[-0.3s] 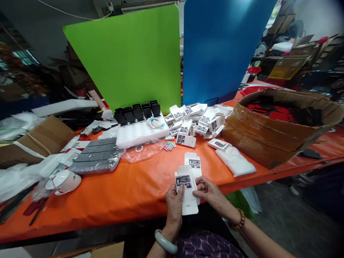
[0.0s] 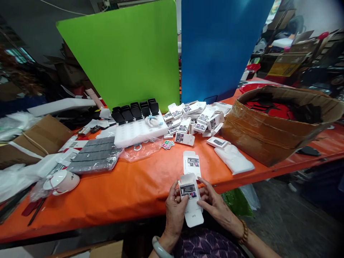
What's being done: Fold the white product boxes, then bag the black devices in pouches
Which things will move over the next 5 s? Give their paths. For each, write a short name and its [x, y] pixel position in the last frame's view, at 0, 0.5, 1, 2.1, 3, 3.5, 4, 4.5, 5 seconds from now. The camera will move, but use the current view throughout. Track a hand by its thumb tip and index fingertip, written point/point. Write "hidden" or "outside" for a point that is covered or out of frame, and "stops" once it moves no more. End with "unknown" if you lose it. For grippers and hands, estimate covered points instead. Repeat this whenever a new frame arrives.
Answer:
white product box: [191, 199] [198, 227] [195, 227] [196, 189] [191, 103] stops
white product box: [192, 163] [192, 163] [192, 163] [192, 163] [191, 167] [191, 181] [191, 198] [190, 195] [195, 212]
left hand: [189, 195]/[181, 181] [194, 206]/[192, 208] [190, 201]/[189, 204] [185, 187]/[183, 187] [192, 194]/[192, 179] [184, 179]/[185, 167] [193, 189]/[195, 183] [184, 185]/[187, 189] [193, 207]/[189, 189]
right hand: [198, 200]/[197, 181] [200, 210]/[200, 212] [196, 203]/[195, 208] [194, 171]/[199, 171] [192, 161]/[190, 157] [193, 170]/[196, 168] [188, 183]/[190, 180] [191, 191]/[190, 185] [199, 207]/[199, 195]

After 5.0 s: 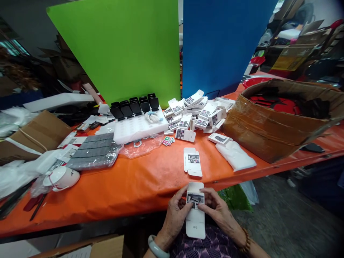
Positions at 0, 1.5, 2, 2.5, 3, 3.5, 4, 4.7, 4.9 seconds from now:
white product box: [195, 209] [196, 224] [196, 224] [215, 115] [207, 102] stops
white product box: [192, 162] [192, 162] [192, 162] [192, 162] [191, 163] [192, 174] [191, 190] [188, 194] [191, 202]
left hand: [193, 204]/[189, 186] [191, 199]/[189, 201] [194, 204]/[190, 206] [187, 180]/[186, 175] [191, 189]/[193, 175] [185, 176]/[182, 163] [190, 184]/[189, 173] [186, 188]/[182, 180] [188, 198]/[182, 183]
right hand: [199, 204]/[199, 192] [193, 198]/[197, 204] [196, 207]/[198, 208] [204, 130]/[208, 127] [189, 161]/[188, 154] [192, 161]/[192, 160] [184, 177]/[188, 174] [193, 192]/[193, 178] [197, 201]/[194, 182]

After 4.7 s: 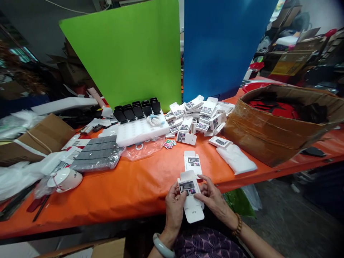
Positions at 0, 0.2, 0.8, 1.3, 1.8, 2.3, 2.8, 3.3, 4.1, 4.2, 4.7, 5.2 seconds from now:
white product box: [190, 196] [193, 204] [198, 220] [198, 225] [198, 228] [192, 157] [183, 125] stops
white product box: [192, 162] [192, 162] [192, 162] [192, 162] [192, 162] [192, 162] [192, 165] [192, 171] [184, 187] [182, 184] [190, 200] [197, 224]
left hand: [188, 190]/[184, 183] [190, 201]/[183, 185] [193, 200]/[189, 199] [192, 202]/[191, 201] [192, 206]/[190, 210] [183, 183]/[181, 181] [193, 190]/[193, 177] [188, 179]/[186, 167] [183, 179]/[186, 181] [180, 178]/[183, 180] [187, 194]/[178, 180] [193, 205]/[190, 207]
right hand: [195, 195]/[195, 181] [199, 203]/[196, 184] [198, 200]/[199, 197] [197, 202]/[197, 207] [196, 206]/[196, 212] [197, 148]/[201, 148] [191, 161]/[190, 158] [193, 161]/[194, 160] [189, 176]/[192, 170] [188, 183]/[192, 180] [196, 198]/[196, 181] [199, 208]/[201, 212]

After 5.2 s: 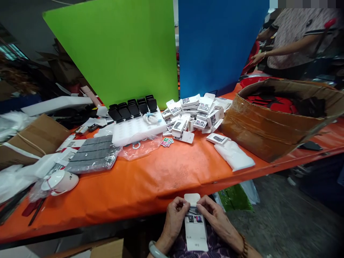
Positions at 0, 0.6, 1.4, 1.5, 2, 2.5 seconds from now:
white product box: [195, 224] [193, 225] [195, 231] [195, 226] [184, 123] [179, 125]
left hand: [190, 204]/[188, 207] [188, 202]/[187, 203] [192, 210]/[187, 210] [192, 208]/[187, 209] [150, 172]/[149, 170] [150, 177]/[146, 172]
right hand: [197, 207]/[199, 211] [194, 203]/[192, 208] [193, 211]/[192, 215] [193, 210]/[194, 213] [195, 126]/[198, 126] [198, 164]/[197, 161]

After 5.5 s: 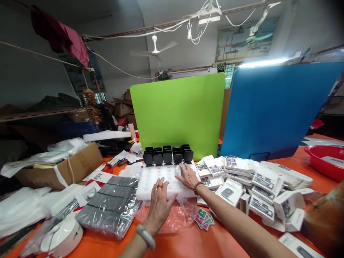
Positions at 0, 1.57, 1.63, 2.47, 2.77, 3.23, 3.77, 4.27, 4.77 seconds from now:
white foam tray: [167, 182] [175, 199] [175, 205] [173, 207] stops
white and blue cloth: [183, 171] [213, 202] [214, 209] [202, 174] [228, 198] outside outside outside outside
black folding device: [188, 156] [188, 156] [188, 156] [195, 171] [214, 205] outside outside outside outside
left hand: [173, 193]/[169, 183] [145, 201]/[139, 199] [145, 206]/[139, 203] [199, 239]/[192, 204] [197, 213]/[197, 208] outside outside outside outside
right hand: [178, 175]/[179, 168] [204, 194]/[210, 196] [206, 200]/[211, 201] [196, 164]/[195, 164] [212, 185]/[213, 188] outside outside outside outside

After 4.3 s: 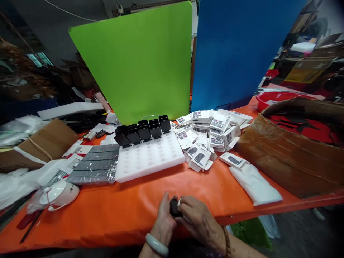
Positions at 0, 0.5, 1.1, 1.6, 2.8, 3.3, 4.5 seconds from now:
white and blue cloth: [180, 204] [231, 205] [192, 153] [157, 137] hidden [182, 213] [170, 137]
black folding device: [175, 208] [213, 199] [218, 195] stops
black folding device: [156, 132] [156, 132] [156, 132] [153, 134] [181, 202] [167, 208] [203, 198]
left hand: [170, 192]/[173, 197] [196, 196]/[197, 201] [166, 180]/[164, 172] [152, 171]/[153, 160] [170, 187]/[185, 192] [162, 188]/[165, 194] [154, 173]/[155, 163]
right hand: [178, 212]/[178, 213] [215, 196]/[216, 196] [193, 151]/[193, 154] [153, 129]/[151, 128] unknown

